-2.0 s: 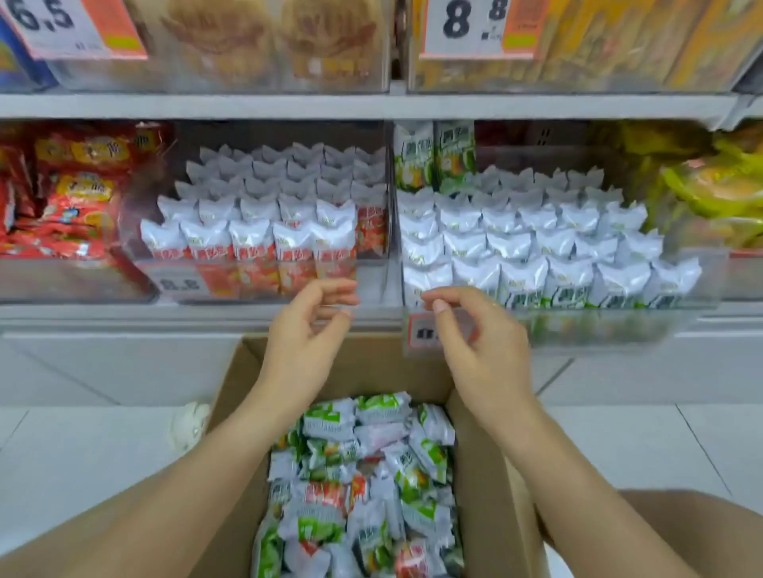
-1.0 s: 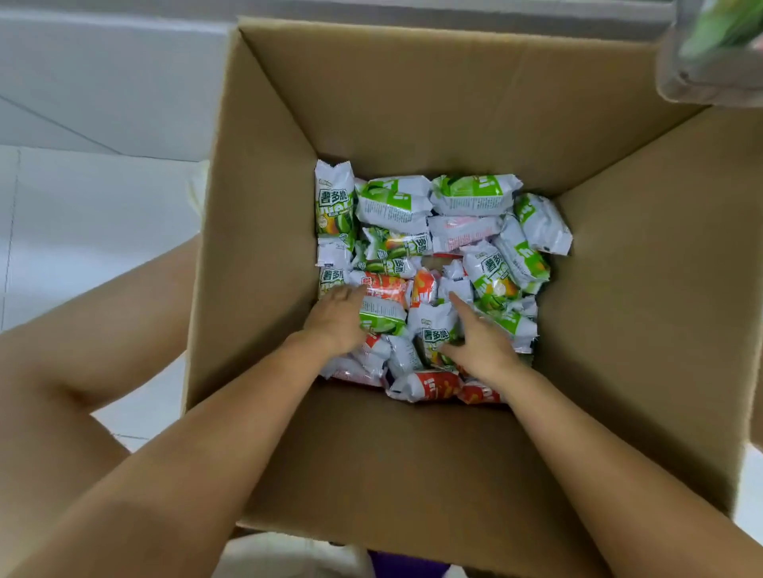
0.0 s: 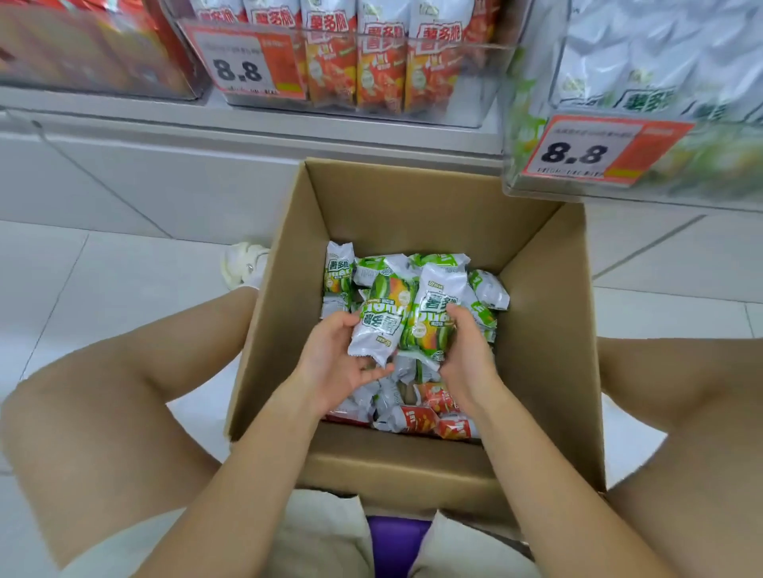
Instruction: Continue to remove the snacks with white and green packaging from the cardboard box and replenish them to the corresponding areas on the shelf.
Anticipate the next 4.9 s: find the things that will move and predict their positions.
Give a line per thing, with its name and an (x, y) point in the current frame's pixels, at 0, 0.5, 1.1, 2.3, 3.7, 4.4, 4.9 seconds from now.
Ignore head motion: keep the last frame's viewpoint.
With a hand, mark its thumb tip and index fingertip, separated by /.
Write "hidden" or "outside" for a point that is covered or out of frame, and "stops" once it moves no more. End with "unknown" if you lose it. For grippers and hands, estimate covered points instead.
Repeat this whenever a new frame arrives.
white and green snack packet: (381, 316) (370, 334) (595, 3) outside outside stops
white and green snack packet: (434, 310) (444, 325) (713, 43) outside outside stops
left hand: (367, 319)/(388, 319) (384, 323)/(359, 302) (622, 8)/outside outside (680, 35)/(660, 12) (362, 349)/(353, 341) (379, 286)/(385, 249)
right hand: (437, 307)/(420, 304) (422, 331)/(447, 298) (638, 51)/(627, 61) outside (678, 49)/(648, 34) (469, 340)/(467, 347) (447, 276)/(442, 246)

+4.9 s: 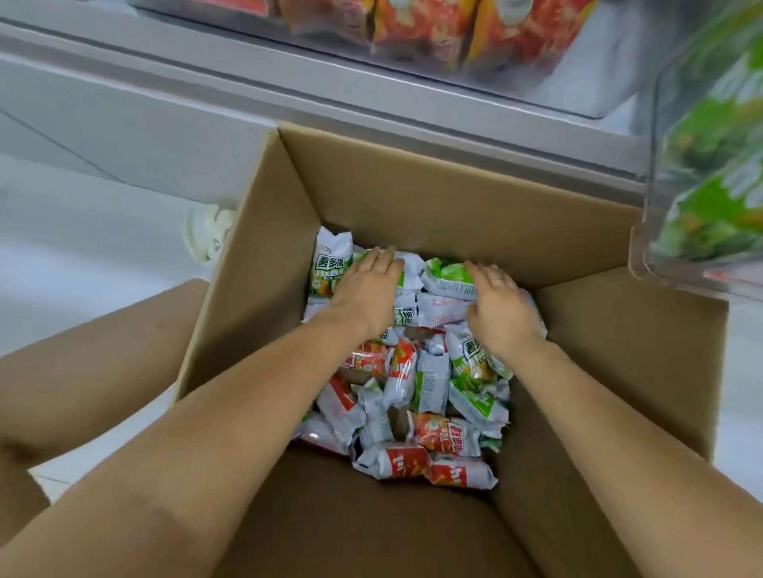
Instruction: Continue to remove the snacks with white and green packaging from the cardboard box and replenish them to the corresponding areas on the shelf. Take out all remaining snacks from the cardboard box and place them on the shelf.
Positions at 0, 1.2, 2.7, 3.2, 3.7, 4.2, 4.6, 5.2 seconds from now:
white and green snack packet: (403, 268) (298, 429) hidden hidden hidden hidden hidden hidden
white and green snack packet: (453, 279) (386, 471) hidden hidden hidden outside outside hidden
left hand: (380, 300)/(396, 248) (271, 411)/(351, 376) unknown
right hand: (474, 299)/(473, 254) (404, 485)/(401, 384) unknown

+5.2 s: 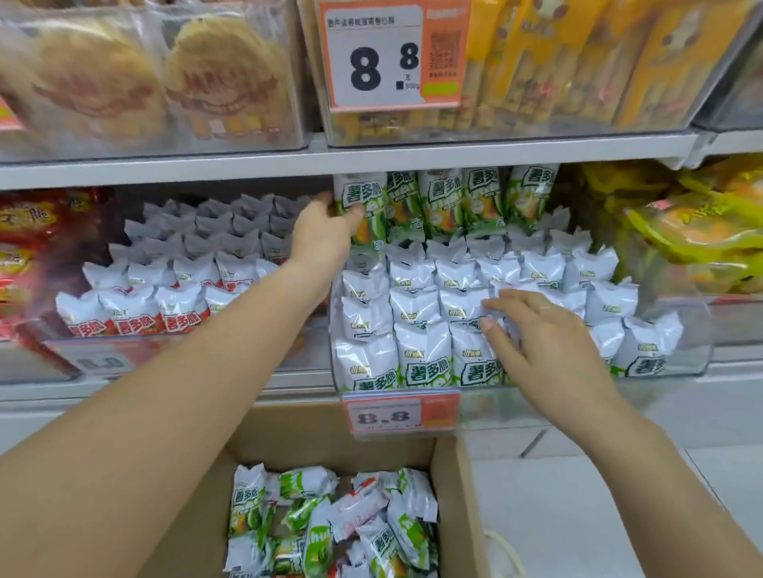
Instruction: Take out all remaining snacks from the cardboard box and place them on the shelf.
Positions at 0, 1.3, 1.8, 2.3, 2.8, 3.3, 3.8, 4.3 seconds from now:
white and green snack packet: (317, 539) (317, 539) (317, 539) (323, 545) (322, 554) outside (257, 567) (265, 456)
white and green snack packet: (381, 551) (381, 551) (379, 548) (368, 560) outside (357, 577) (319, 546) (366, 419)
left hand: (358, 205)/(352, 198) outside (301, 560)/(288, 561) (331, 571)/(321, 570) (325, 557)/(306, 570) outside outside/(281, 547) (277, 491)/(282, 375)
right hand: (483, 319)/(483, 310) outside (380, 566)/(393, 543) outside/(384, 561) outside outside/(353, 576) (295, 559)/(329, 523) (274, 472)/(374, 360)

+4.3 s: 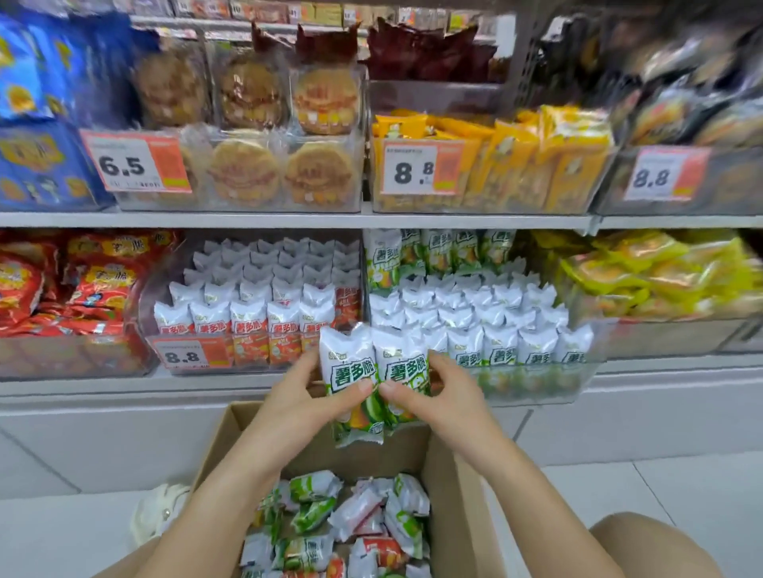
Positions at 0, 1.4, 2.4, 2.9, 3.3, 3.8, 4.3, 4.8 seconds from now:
white and green snack packet: (352, 384) (420, 261) (417, 258) stops
white and green snack packet: (402, 373) (447, 261) stops
white and green snack packet: (262, 500) (262, 500) (262, 500) (262, 500) (262, 500) (265, 494) (290, 510) (266, 520)
white and green snack packet: (314, 485) (314, 485) (314, 485) (314, 485) (314, 485) (314, 485) (310, 491) (304, 530)
left hand: (375, 382)/(356, 343) (415, 251)/(411, 232) (422, 280)/(413, 233) (316, 408)/(320, 392) (272, 565)/(269, 542) (275, 507)/(257, 485) (302, 506)/(285, 506) (274, 508)/(282, 507)
right hand: (372, 375)/(404, 342) (448, 271)/(473, 246) (441, 290)/(455, 248) (369, 406)/(361, 396) (374, 523)/(375, 514) (351, 514)/(355, 495) (315, 509)/(326, 482) (323, 514)/(319, 511)

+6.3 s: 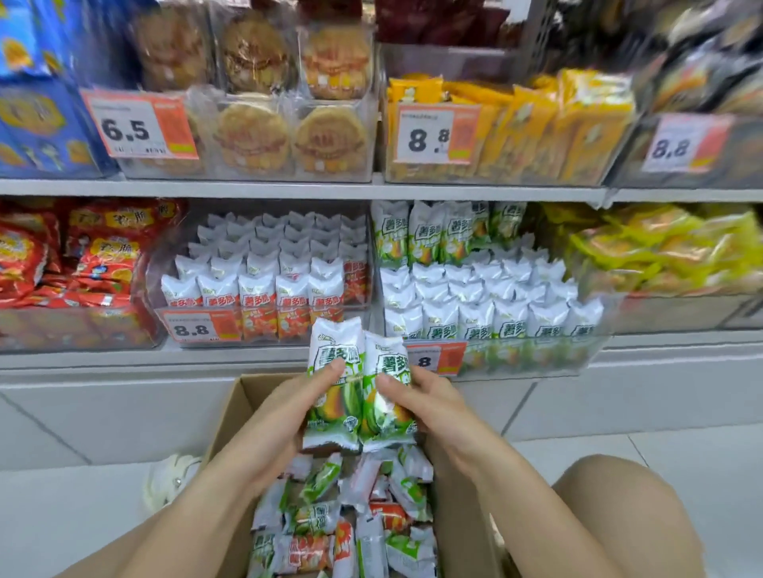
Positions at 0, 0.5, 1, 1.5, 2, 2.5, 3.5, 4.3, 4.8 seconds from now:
white and green snack packet: (334, 381) (425, 259) (492, 231) (493, 231) (486, 233) stops
white and green snack packet: (387, 390) (530, 247) (535, 233) (515, 234) stops
left hand: (350, 361)/(360, 362) (452, 253)/(426, 253) (507, 242)/(486, 211) (494, 249)/(483, 204) (479, 263)/(486, 221) (496, 262)/(493, 220) (310, 436)/(324, 435) outside outside
right hand: (371, 381)/(369, 374) (511, 248)/(535, 233) (521, 234)/(547, 221) (516, 248)/(529, 232) (530, 264)/(532, 234) (520, 266)/(525, 244) (369, 433)/(360, 422) outside outside/(388, 575)

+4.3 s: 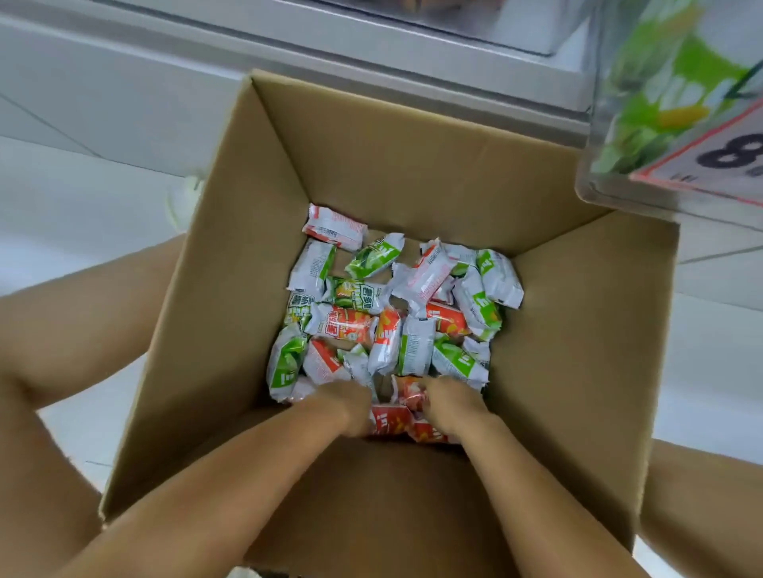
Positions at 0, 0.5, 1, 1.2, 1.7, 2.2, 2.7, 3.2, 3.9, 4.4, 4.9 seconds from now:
white and red snack packet: (387, 420) (375, 422) (384, 360) (350, 403) (237, 500) (254, 519) hidden hidden hidden hidden hidden
white and red snack packet: (411, 392) (417, 409) (446, 360) (442, 384) (435, 468) (385, 521) hidden hidden hidden hidden hidden
left hand: (375, 417)/(365, 398) (382, 411)/(370, 412) (351, 354)/(372, 355) (325, 393)/(354, 375) (217, 392)/(277, 352) (263, 402)/(306, 376) (238, 0)/(254, 2) unknown
right hand: (421, 404)/(417, 382) (433, 408)/(429, 371) (432, 357)/(435, 339) (411, 382)/(444, 341) (454, 406)/(467, 363) (396, 439)/(402, 372) unknown

